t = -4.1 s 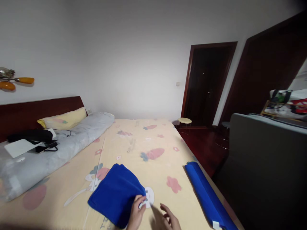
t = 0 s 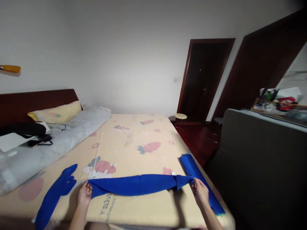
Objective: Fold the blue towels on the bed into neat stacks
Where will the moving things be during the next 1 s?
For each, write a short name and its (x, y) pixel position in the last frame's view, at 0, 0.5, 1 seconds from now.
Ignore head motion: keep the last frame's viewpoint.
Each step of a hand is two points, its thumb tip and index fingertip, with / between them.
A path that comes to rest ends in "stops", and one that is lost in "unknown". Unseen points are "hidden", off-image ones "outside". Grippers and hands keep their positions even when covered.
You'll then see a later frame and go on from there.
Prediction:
blue towel with white tag: (140, 185) (141, 199) (140, 198)
left hand: (89, 181)/(87, 185) (87, 190)/(88, 188) (102, 184)/(104, 184)
right hand: (194, 177)/(193, 183) (189, 195)/(189, 193) (179, 176)/(181, 179)

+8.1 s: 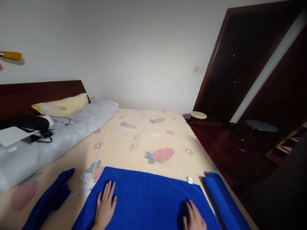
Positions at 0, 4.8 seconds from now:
left hand: (115, 196)/(116, 183) (152, 163)/(151, 167)

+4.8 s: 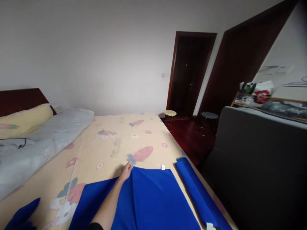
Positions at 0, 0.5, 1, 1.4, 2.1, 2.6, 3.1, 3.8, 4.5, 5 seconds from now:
blue towel with white tag: (137, 201) (135, 187) (129, 193) (130, 196) (128, 196) (130, 195) (131, 195) (133, 174) (137, 199) (139, 212)
left hand: (133, 164)/(132, 168) (103, 153)/(100, 151) (82, 165)/(85, 156) (82, 170)/(86, 158) (82, 171)/(84, 164) (91, 174)/(90, 170) (91, 175)/(91, 177) (104, 152)/(102, 154) outside outside

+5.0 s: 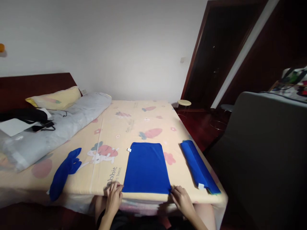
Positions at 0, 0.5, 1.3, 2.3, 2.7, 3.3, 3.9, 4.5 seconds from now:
blue towel with white tag: (147, 167) (147, 166) (147, 168) (146, 161) (146, 160) (147, 156) (147, 154) (147, 152)
left hand: (118, 192)/(125, 183) (143, 186)/(144, 174) (133, 173)/(132, 164) (143, 164)/(145, 156) (138, 150)/(138, 144) (132, 145)/(133, 145) (134, 145)/(136, 143) (133, 143)/(134, 143)
right hand: (172, 192)/(170, 191) (150, 187)/(149, 176) (158, 176)/(160, 168) (149, 165)/(147, 158) (154, 152)/(154, 147) (162, 146)/(160, 144) (161, 144)/(162, 146) (162, 143)/(161, 145)

